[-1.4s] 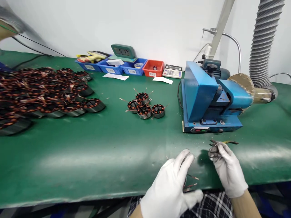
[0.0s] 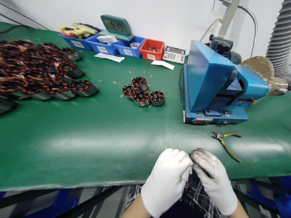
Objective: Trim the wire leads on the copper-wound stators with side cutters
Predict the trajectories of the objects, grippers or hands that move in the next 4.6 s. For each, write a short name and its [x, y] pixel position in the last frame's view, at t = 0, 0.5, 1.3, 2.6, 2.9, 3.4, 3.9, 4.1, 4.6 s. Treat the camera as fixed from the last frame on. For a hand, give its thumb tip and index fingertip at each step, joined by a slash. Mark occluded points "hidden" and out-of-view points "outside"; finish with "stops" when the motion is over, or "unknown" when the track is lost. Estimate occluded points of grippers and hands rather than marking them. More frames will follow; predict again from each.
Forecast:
left hand: [186, 166]/[188, 174] [184, 172]/[191, 173] [183, 173]/[190, 174] [185, 163]/[189, 153] [183, 165]/[186, 162] [182, 165]/[188, 165] [184, 164]/[189, 166] [185, 164]/[190, 163] [184, 164]/[190, 166]
right hand: [197, 168]/[191, 159] [199, 171]/[195, 164] [194, 167]/[198, 184] [205, 170]/[204, 165] [187, 164]/[187, 168] [198, 168]/[193, 160] [192, 165]/[191, 172] [195, 166]/[195, 157] [194, 165]/[196, 178]

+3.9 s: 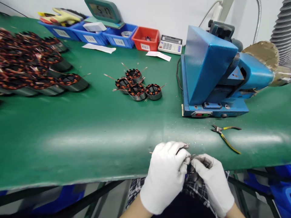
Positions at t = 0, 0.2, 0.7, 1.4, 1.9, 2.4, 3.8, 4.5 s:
left hand: [183, 158]/[187, 159] [183, 158]/[188, 157] [182, 158]/[189, 159] [180, 163]/[189, 161] [180, 163]/[188, 162] [180, 162]/[188, 161] [178, 163]/[191, 149] [182, 157]/[187, 158]
right hand: [191, 158]/[190, 165] [194, 159]/[194, 150] [193, 158]/[195, 171] [194, 166]/[193, 162] [196, 164]/[194, 161] [195, 161]/[195, 164] [191, 162]/[183, 154] [193, 156]/[190, 154]

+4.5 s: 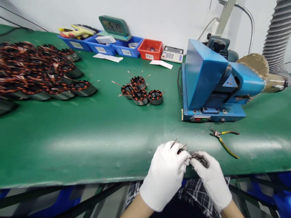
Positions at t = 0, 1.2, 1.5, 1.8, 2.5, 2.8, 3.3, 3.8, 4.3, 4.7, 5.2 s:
copper-wound stator: [179, 156] [180, 158] [180, 158] [180, 158] [180, 159] [181, 159] [181, 160] [181, 158] [181, 158] [181, 165] [180, 168]
yellow-handled side cutters: [221, 137] [221, 137] [221, 137] [221, 137] [221, 137] [221, 137] [221, 137] [216, 166] [205, 176] [223, 175] [209, 179]
left hand: [181, 160]/[186, 162] [178, 164]/[188, 162] [179, 164]/[188, 165] [178, 165]/[187, 165] [179, 166]/[188, 166] [181, 166]/[187, 167] [190, 164]/[193, 164] [183, 162]/[191, 164] [184, 161]/[191, 165] [189, 170]/[192, 174] [182, 168]/[192, 169]
right hand: [191, 160]/[189, 157] [191, 161]/[195, 174] [197, 165]/[191, 163] [193, 166]/[198, 177] [192, 168]/[193, 174] [193, 165]/[190, 171] [221, 140]/[231, 128] [213, 171]/[205, 169] [205, 185]/[203, 177] [212, 181]/[208, 184] [202, 189]/[195, 187]

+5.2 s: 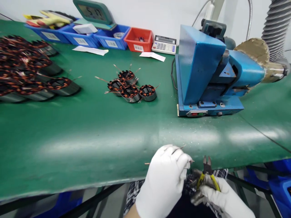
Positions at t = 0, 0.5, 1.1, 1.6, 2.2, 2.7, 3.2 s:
copper-wound stator: [177, 166] [177, 166] [179, 168] [180, 169] [182, 163] [171, 162] [177, 166]
yellow-handled side cutters: [208, 175] [200, 177] [210, 176] [204, 178] [211, 176] [202, 174] [201, 175]
left hand: [179, 167]/[189, 166] [181, 166]/[190, 164] [182, 166]/[191, 165] [185, 167]/[193, 167] [197, 184]/[190, 176] [180, 153]/[183, 151] [182, 164]/[188, 165]
right hand: [200, 186]/[193, 183] [193, 183]/[195, 176] [200, 180]/[195, 179] [197, 185]/[195, 176] [204, 179]/[197, 176] [198, 184]/[194, 173] [196, 182]/[193, 171]

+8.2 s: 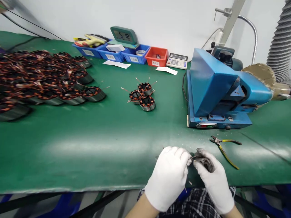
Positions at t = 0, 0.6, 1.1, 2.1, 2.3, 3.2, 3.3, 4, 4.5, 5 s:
left hand: [183, 163]/[189, 162] [182, 166]/[190, 168] [183, 167]/[190, 166] [186, 167]/[191, 167] [186, 165]/[191, 166] [182, 168]/[187, 166] [181, 167]/[186, 168] [181, 169]/[187, 169] [182, 166]/[186, 166] [181, 168]/[186, 167]
right hand: [193, 161]/[192, 157] [197, 168]/[194, 168] [193, 170]/[194, 170] [192, 165]/[200, 175] [196, 168]/[197, 171] [200, 169]/[197, 162] [200, 170]/[197, 158] [198, 162]/[203, 178] [191, 163]/[193, 180] [193, 163]/[196, 178]

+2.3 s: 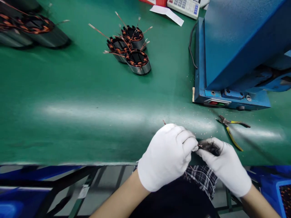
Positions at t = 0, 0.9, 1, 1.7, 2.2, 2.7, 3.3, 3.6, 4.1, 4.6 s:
copper-wound stator: [183, 148] [180, 146] [181, 146] [182, 147] [181, 147] [181, 147] [181, 147] [181, 146] [181, 144] [176, 141]
left hand: [189, 146]/[193, 147] [183, 149]/[190, 147] [182, 147]/[187, 149] [182, 149]/[188, 149] [183, 147]/[188, 147] [182, 149]/[188, 148] [181, 150]/[188, 149] [182, 149]/[189, 147] [187, 143]/[191, 141] [179, 147]/[185, 143]
right hand: [198, 149]/[200, 152] [203, 150]/[200, 142] [202, 151]/[201, 138] [203, 145]/[208, 162] [195, 144]/[196, 162] [197, 144]/[199, 160] [197, 145]/[197, 164] [200, 149]/[194, 148] [202, 153]/[203, 159] [194, 143]/[197, 154]

